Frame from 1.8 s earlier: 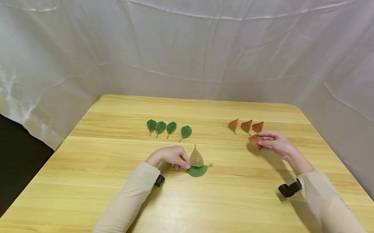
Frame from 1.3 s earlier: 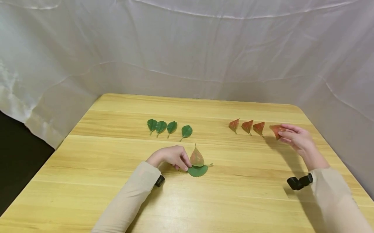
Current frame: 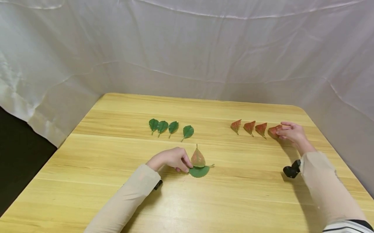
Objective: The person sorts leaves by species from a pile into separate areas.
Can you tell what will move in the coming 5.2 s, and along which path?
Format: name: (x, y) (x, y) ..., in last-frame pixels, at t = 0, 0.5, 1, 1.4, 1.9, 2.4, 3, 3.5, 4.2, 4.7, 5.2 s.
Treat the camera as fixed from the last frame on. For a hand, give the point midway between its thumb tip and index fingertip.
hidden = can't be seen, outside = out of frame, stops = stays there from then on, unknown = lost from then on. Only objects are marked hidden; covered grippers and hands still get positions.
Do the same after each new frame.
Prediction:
pale orange-green leaf: (198, 159) (198, 159) (198, 159) (200, 156) (202, 154) stops
left hand: (190, 171) (191, 171) (192, 170) (194, 168) (198, 168) (198, 170) (198, 171) (198, 172) (198, 171) (198, 170) (193, 170)
right hand: (278, 128) (277, 129) (282, 128) (287, 131) (288, 132) (286, 132) (281, 132) (264, 133) (230, 145) (217, 149) (211, 152)

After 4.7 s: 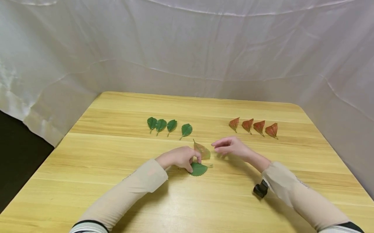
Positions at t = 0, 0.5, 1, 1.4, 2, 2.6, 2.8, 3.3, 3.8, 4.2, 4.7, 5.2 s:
green leaf: (198, 170) (193, 170) (192, 169) (192, 171) (190, 172) (193, 162) (193, 159) (202, 157) (201, 159) (201, 159) (192, 145) (191, 132)
left hand: (197, 168) (192, 168) (195, 168) (201, 171) (202, 174) (200, 155) (196, 152) (189, 152) (199, 156) (199, 155) (190, 143) (189, 131)
right hand: (215, 148) (209, 150) (208, 153) stops

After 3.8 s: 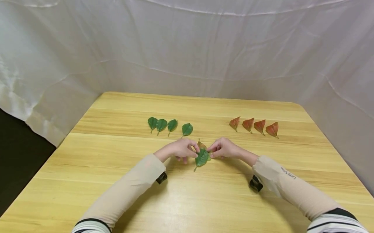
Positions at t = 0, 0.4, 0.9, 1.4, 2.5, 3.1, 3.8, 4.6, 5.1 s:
green leaf: (202, 158) (201, 158) (192, 144) (191, 132) (200, 131) stops
left hand: (199, 155) (199, 155) (190, 142) (189, 131) (198, 130) (199, 130) (195, 126) (189, 126) (187, 127)

